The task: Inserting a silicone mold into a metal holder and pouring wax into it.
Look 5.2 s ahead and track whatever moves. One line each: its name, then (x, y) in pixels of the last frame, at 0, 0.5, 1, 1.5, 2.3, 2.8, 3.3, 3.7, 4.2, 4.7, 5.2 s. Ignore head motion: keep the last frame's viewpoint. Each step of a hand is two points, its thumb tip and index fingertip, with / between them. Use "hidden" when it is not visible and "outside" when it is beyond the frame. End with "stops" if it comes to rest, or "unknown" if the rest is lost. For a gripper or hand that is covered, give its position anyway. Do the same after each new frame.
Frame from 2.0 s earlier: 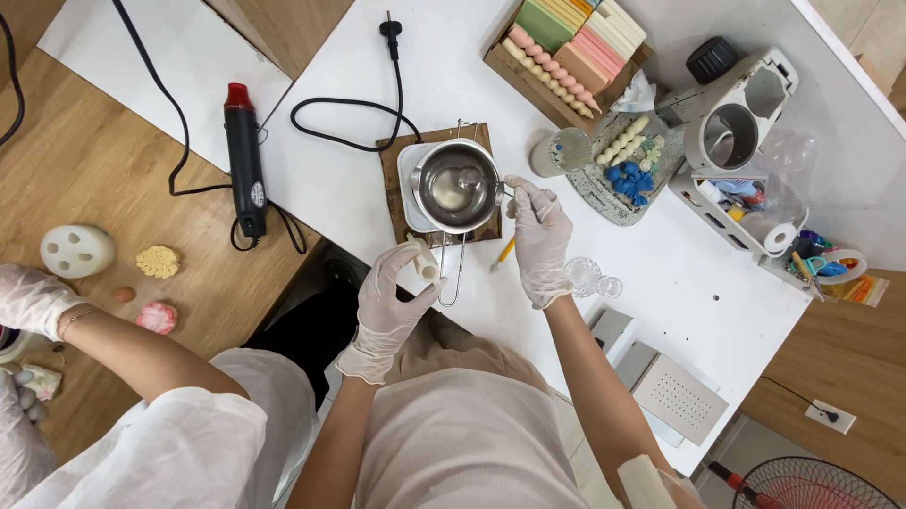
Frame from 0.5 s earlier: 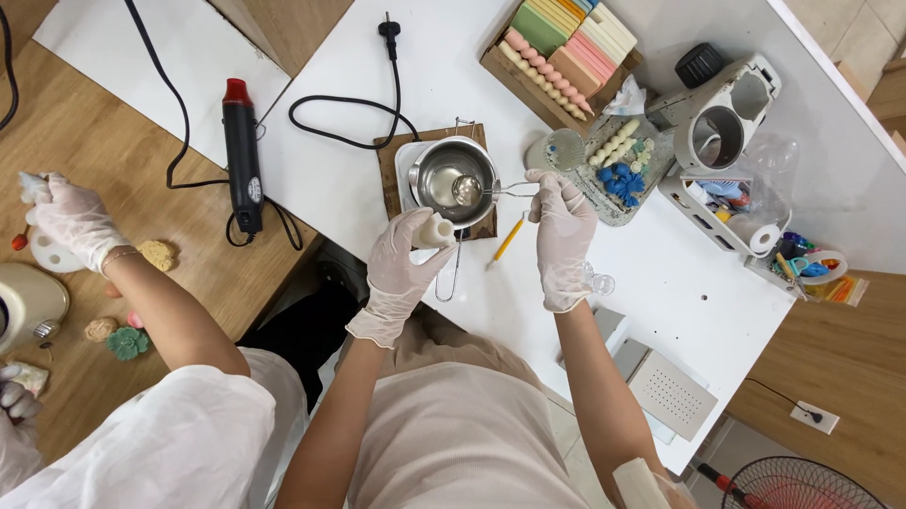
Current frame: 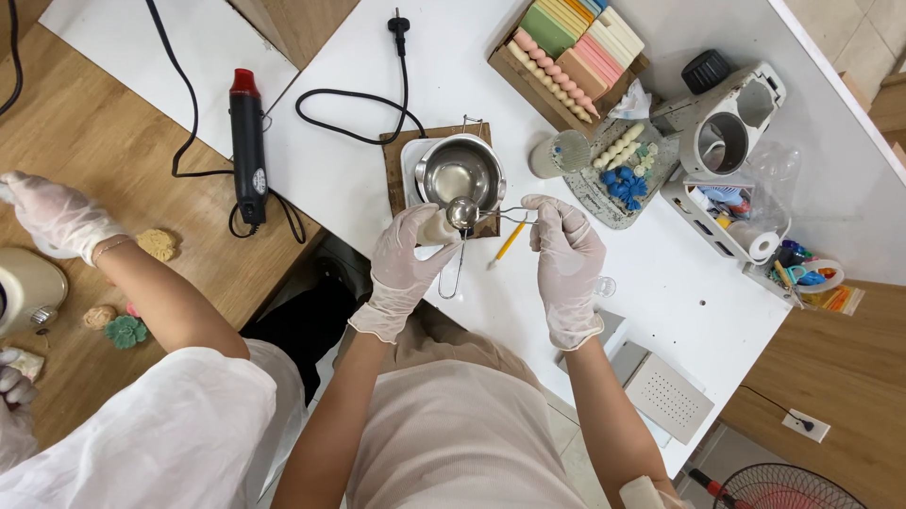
long translucent white silicone mold: (440, 229) (442, 230) (440, 228) (408, 209) outside (393, 199) (461, 172) (487, 131) (526, 106) (536, 104) (528, 115)
small metal ladle with wire handle: (484, 213) (477, 218) (490, 205) (487, 176) (480, 170) (482, 165) (477, 168) (465, 186) hidden hidden hidden
left hand: (458, 246)/(433, 208) (458, 246)/(434, 208) (457, 246)/(433, 208) (433, 208)/(381, 176) outside (425, 215)/(374, 182) (486, 197)/(445, 145) (517, 135)/(468, 89) (559, 115)/(518, 70) (581, 129)/(545, 78) (573, 135)/(532, 90)
right hand: (547, 209)/(530, 205) (516, 236)/(508, 223) (557, 202)/(539, 199) (539, 170)/(524, 167) (513, 172)/(505, 161) (512, 175)/(504, 163) (508, 171)/(503, 160) (506, 180)/(501, 169) (519, 178)/(529, 149) (505, 158)/(525, 120) (504, 160)/(526, 125)

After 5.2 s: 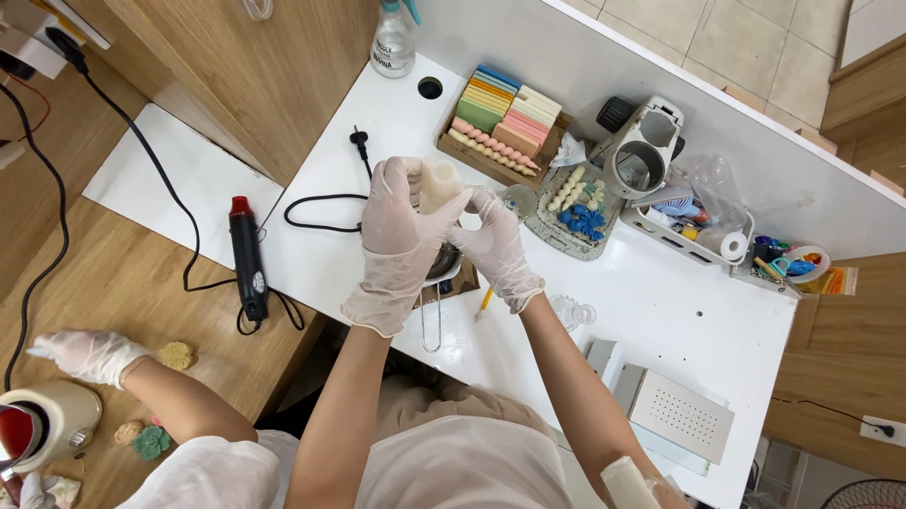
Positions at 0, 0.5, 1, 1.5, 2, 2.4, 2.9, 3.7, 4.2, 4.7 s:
long translucent white silicone mold: (440, 188) (447, 243) (438, 250) (436, 234) (439, 234) (435, 230) (431, 228) (432, 226) (433, 227) (438, 232)
left hand: (469, 195)/(427, 171) (473, 253)/(434, 224) (467, 271)/(427, 245) (450, 251)/(415, 216) (409, 260)/(412, 227) (410, 261)/(408, 238) (418, 258)/(408, 249) (422, 256)/(406, 252) (422, 257)/(409, 252) (429, 266)/(416, 235)
right hand: (440, 227)/(450, 195) (464, 261)/(468, 237) (458, 274)/(459, 249) (451, 254)/(453, 228) (452, 247)/(457, 224) (453, 242)/(457, 217) (450, 241)/(451, 212) (450, 239)/(451, 211) (451, 239)/(451, 213) (456, 243)/(457, 221)

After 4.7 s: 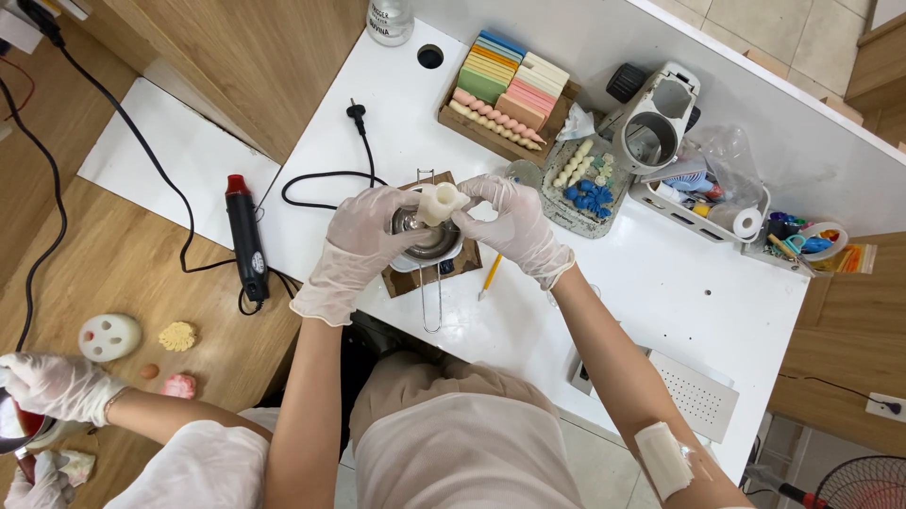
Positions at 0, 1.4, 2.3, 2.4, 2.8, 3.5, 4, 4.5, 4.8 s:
long translucent white silicone mold: (439, 204) (435, 203) (437, 201) (437, 201) (459, 200) (469, 214) (462, 211) (466, 203) (463, 203)
left hand: (430, 239)/(417, 207) (415, 217)/(410, 206) (423, 216)/(415, 209) (426, 217)/(414, 210) (437, 225)/(427, 217) (423, 246)/(410, 209) (402, 233)/(397, 233) (363, 252)/(366, 247) (361, 273)/(367, 268)
right hand: (457, 215)/(458, 192) (447, 215)/(450, 193) (447, 222)/(452, 191) (439, 226)/(452, 187) (437, 222)/(456, 182) (468, 235)/(470, 190) (465, 231)/(469, 186) (460, 220)/(469, 186) (457, 219)/(467, 182)

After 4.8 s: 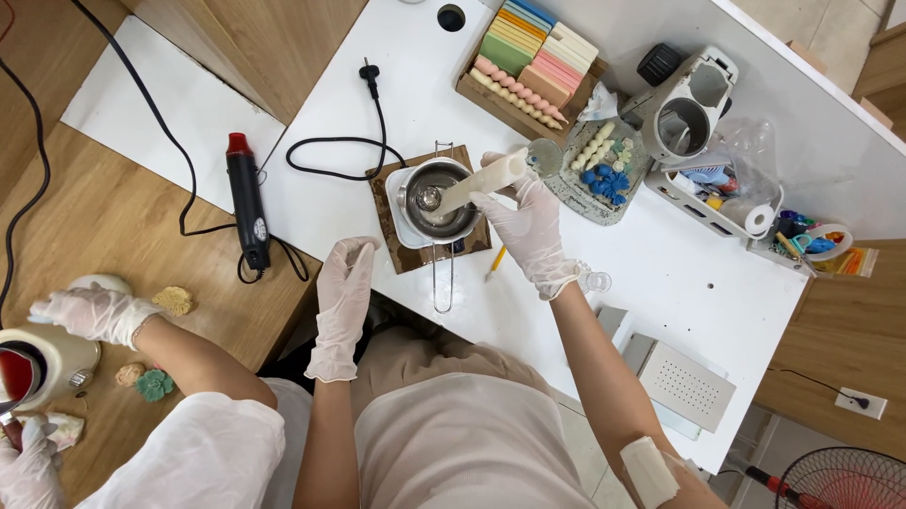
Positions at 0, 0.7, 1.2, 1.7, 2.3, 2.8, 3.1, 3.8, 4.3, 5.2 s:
long translucent white silicone mold: (483, 182) (501, 182) (481, 208) (463, 216) (468, 213) (464, 212) (461, 214) (462, 208) (470, 194) (461, 178)
left hand: (370, 250)/(375, 244) (396, 275)/(400, 268) (418, 265)/(409, 247) (442, 243)/(434, 179) (461, 218)/(462, 179) (453, 220)/(456, 181) (451, 211)/(456, 180) (457, 219)/(450, 189) (452, 244)/(429, 165) (471, 202)/(442, 168)
right hand: (475, 199)/(488, 160) (500, 188)/(514, 159) (467, 225)/(483, 184) (457, 244)/(463, 189) (461, 239)/(465, 181) (459, 236)/(458, 180) (459, 235)/(456, 180) (459, 235)/(455, 182) (461, 219)/(469, 171) (477, 193)/(488, 176)

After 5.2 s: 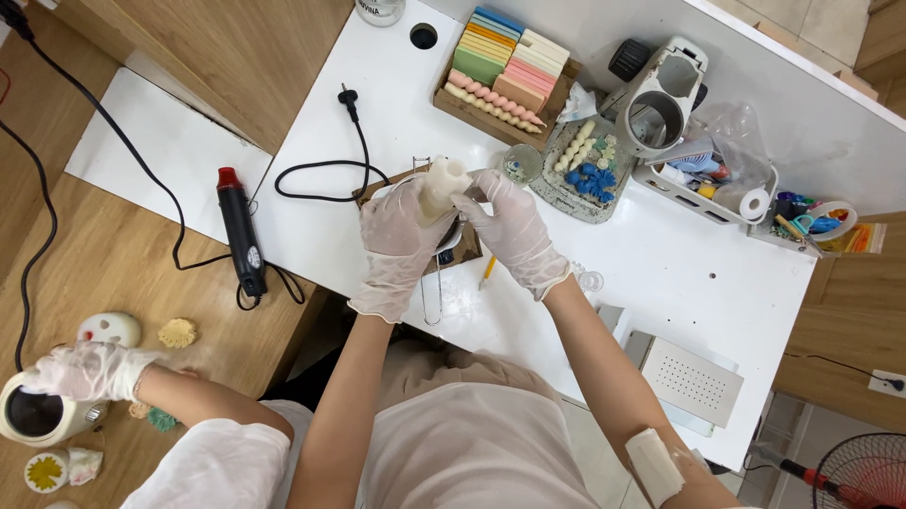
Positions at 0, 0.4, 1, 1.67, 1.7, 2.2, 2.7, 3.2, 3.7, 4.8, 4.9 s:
long translucent white silicone mold: (440, 189) (439, 197) (437, 188) (424, 186) (424, 186) (423, 177) (421, 174) (424, 174) (424, 185) (413, 176) (412, 174)
left hand: (454, 212)/(422, 181) (426, 200)/(423, 173) (422, 189)/(414, 174) (409, 188)/(405, 173) (409, 188)/(405, 173) (409, 184)/(404, 167) (410, 184)/(401, 168) (410, 186)/(401, 173) (412, 194)/(405, 177) (407, 186)/(399, 164) (406, 184)/(396, 163)
right hand: (455, 203)/(465, 186) (458, 201)/(465, 187) (450, 189)/(459, 173) (438, 200)/(434, 175) (437, 200)/(432, 172) (430, 192)/(425, 162) (431, 191)/(434, 175) (432, 196)/(432, 178) (436, 201)/(434, 180) (433, 210)/(430, 193) (434, 210)/(430, 192)

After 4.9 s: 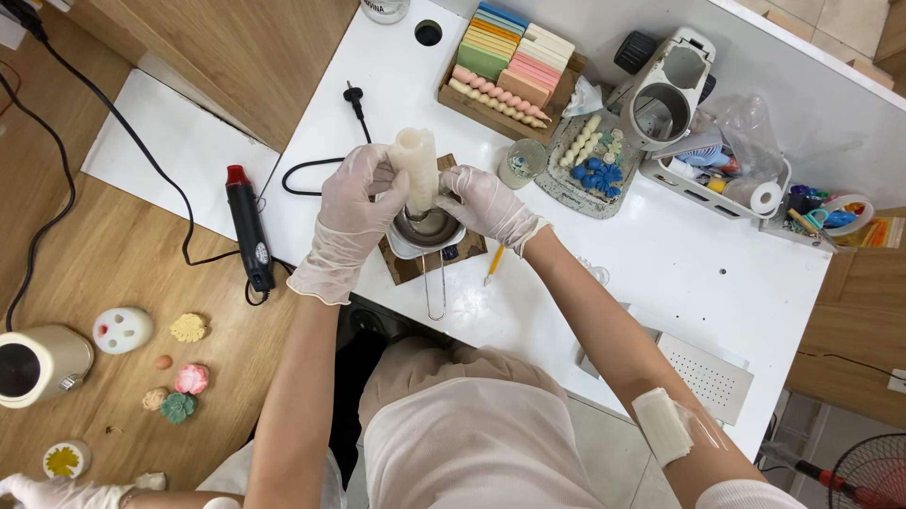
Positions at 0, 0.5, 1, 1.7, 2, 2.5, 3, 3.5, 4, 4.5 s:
long translucent white silicone mold: (415, 168) (420, 162) (420, 170) (427, 182) (428, 181) (425, 174) (421, 174) (414, 177) (402, 173) (415, 179)
left hand: (408, 178)/(399, 157) (417, 175)/(404, 162) (417, 180)/(407, 167) (422, 189)/(411, 176) (422, 189)/(412, 175) (423, 188)/(412, 173) (421, 185)/(406, 165) (444, 202)/(398, 141) (423, 183)/(382, 130) (428, 194)/(399, 125)
right hand: (438, 205)/(434, 187) (439, 200)/(440, 190) (449, 201)/(448, 179) (458, 221)/(448, 197) (453, 219)/(446, 191) (435, 202)/(441, 180) (430, 203)/(443, 190) (431, 199)/(436, 189) (432, 204)/(432, 185) (432, 199)/(425, 167)

